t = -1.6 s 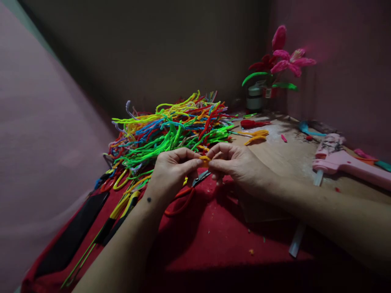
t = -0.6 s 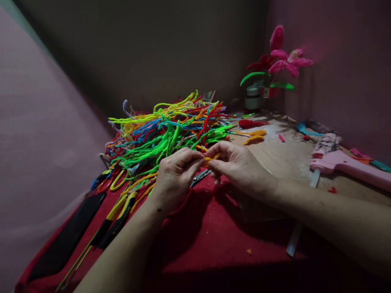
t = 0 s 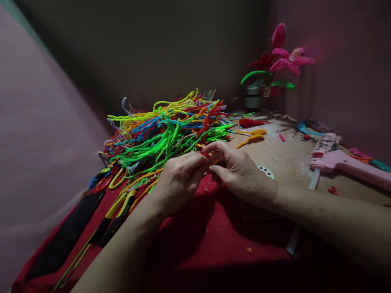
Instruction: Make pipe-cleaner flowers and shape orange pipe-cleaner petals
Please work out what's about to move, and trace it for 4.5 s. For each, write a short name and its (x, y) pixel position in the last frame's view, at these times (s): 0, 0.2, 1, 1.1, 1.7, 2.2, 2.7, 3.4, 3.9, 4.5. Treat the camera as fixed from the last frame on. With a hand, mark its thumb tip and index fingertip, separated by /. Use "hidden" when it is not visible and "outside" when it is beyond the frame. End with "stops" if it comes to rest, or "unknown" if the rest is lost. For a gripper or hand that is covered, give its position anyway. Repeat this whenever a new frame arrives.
orange pipe-cleaner petal: (206, 157) (207, 157) (202, 158) (201, 154) (200, 154) (198, 155) (197, 161) (206, 161) (214, 157) (213, 153)
left hand: (208, 167)/(209, 172) (207, 167)/(210, 170) (203, 158)/(203, 159) (207, 162)/(207, 160) (207, 165)/(212, 169) (205, 166)/(203, 171) (202, 173)/(198, 176) (210, 177)/(204, 179) (218, 169)/(217, 174) (217, 165)/(216, 170)
right hand: (212, 168)/(203, 157) (210, 167)/(204, 160) (207, 158)/(212, 160) (208, 155)/(213, 158) (207, 156)/(211, 156) (204, 165)/(210, 169) (202, 170)/(210, 172) (204, 166)/(211, 169) (210, 155)/(215, 160) (212, 154)/(218, 155)

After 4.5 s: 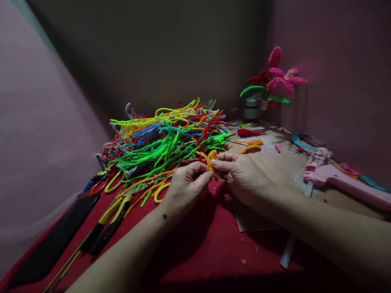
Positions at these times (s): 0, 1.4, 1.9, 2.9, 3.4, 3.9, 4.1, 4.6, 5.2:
orange pipe-cleaner petal: (212, 162) (210, 172) (208, 164) (210, 162) (208, 160) (210, 156) (210, 159) (205, 160) (200, 158)
left hand: (215, 174)/(215, 179) (213, 169)/(211, 183) (209, 170)/(204, 183) (208, 173)/(208, 182) (209, 171)/(210, 177) (209, 169)/(210, 176) (209, 171)/(210, 178) (207, 164)/(208, 168) (207, 164)/(203, 169)
right hand: (211, 163)/(217, 164) (209, 159)/(209, 169) (214, 144)/(212, 161) (206, 168)/(206, 173) (207, 164)/(209, 171) (206, 163)/(213, 170) (208, 164)/(212, 171) (204, 172)/(210, 179) (205, 175)/(210, 179)

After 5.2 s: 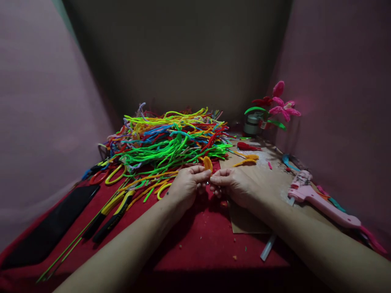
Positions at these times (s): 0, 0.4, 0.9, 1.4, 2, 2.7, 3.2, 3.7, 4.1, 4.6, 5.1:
orange pipe-cleaner petal: (208, 165) (207, 164) (210, 164) (216, 167) (217, 170) (217, 170) (215, 172) (216, 165) (211, 168) (211, 168) (214, 167)
left hand: (214, 172)/(209, 176) (214, 170)/(209, 172) (215, 170)/(211, 175) (218, 174)/(214, 180) (223, 177)/(221, 189) (221, 180)/(218, 190) (217, 181)/(213, 187) (220, 176)/(217, 185) (217, 172)/(217, 171) (214, 171)/(216, 172) (210, 164)/(209, 164)
right hand: (210, 181)/(214, 185) (206, 177)/(211, 188) (207, 181)/(214, 189) (216, 169)/(214, 168) (218, 165)/(216, 171) (216, 167)/(216, 172) (217, 166)/(216, 169) (214, 171)/(215, 179) (211, 178)/(217, 186) (216, 185)/(217, 188) (216, 177)/(219, 183)

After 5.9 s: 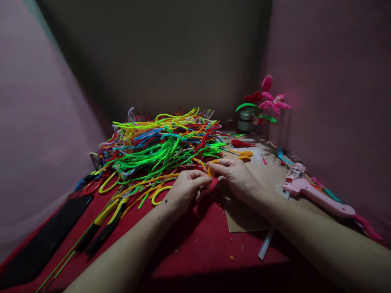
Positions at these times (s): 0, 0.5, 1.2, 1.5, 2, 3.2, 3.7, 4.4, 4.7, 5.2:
orange pipe-cleaner petal: (211, 170) (198, 156) (243, 156) stops
long orange pipe cleaner: hidden hidden hidden hidden (179, 171) (214, 159) (206, 157) (207, 203) (207, 209) (210, 200)
left hand: (212, 178)/(209, 186) (203, 167)/(200, 170) (222, 149)/(221, 151) (183, 153)/(181, 154) (172, 171)/(174, 175) (181, 172)/(182, 177) (171, 156)/(169, 159) (204, 168)/(204, 170) (203, 169)/(199, 176) (202, 166)/(205, 165)
right hand: (210, 166)/(208, 171) (209, 173)/(205, 169) (195, 203)/(203, 204) (197, 211)/(207, 215) (197, 204)/(209, 211) (253, 129)/(253, 133) (253, 126)/(247, 127) (206, 173)/(207, 183) (201, 178)/(205, 192) (205, 171)/(213, 187)

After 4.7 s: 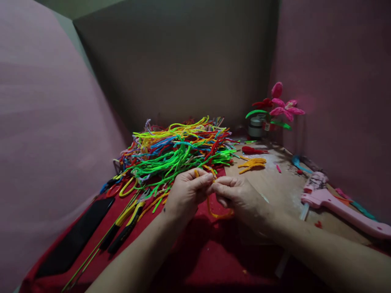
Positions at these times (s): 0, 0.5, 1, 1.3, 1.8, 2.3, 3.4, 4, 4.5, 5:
long orange pipe cleaner: (219, 216) (221, 207) (206, 173) (202, 174) (201, 175) (197, 180) (198, 180) (198, 170) (206, 158) (201, 161)
left hand: (214, 176)/(210, 183) (213, 174)/(216, 173) (198, 163)/(202, 168) (187, 158)/(190, 163) (186, 157)/(187, 162) (183, 156)/(184, 162) (197, 169)/(195, 169) (175, 155)/(175, 157) (220, 182)/(218, 180) (219, 184)/(213, 179)
right hand: (212, 185)/(216, 199) (215, 178)/(224, 194) (214, 181)/(215, 190) (214, 180)/(218, 186) (212, 186)/(218, 192) (210, 197)/(218, 204) (210, 194)/(219, 202) (214, 187)/(223, 196) (217, 181)/(219, 193) (212, 184)/(212, 195)

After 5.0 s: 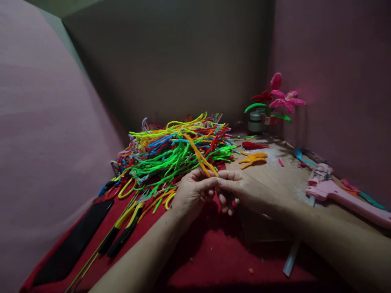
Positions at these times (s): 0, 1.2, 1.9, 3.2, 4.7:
long orange pipe cleaner: (200, 157) (196, 155) (197, 154) (196, 159) (213, 160)
left hand: (220, 180)/(214, 175) (215, 172)/(215, 174) (215, 172)/(213, 177) (211, 170)/(209, 174) (214, 172)/(213, 172)
right hand: (213, 180)/(213, 192) (215, 180)/(214, 186) (213, 182)/(216, 187) (213, 187)/(218, 195) (216, 178)/(221, 182)

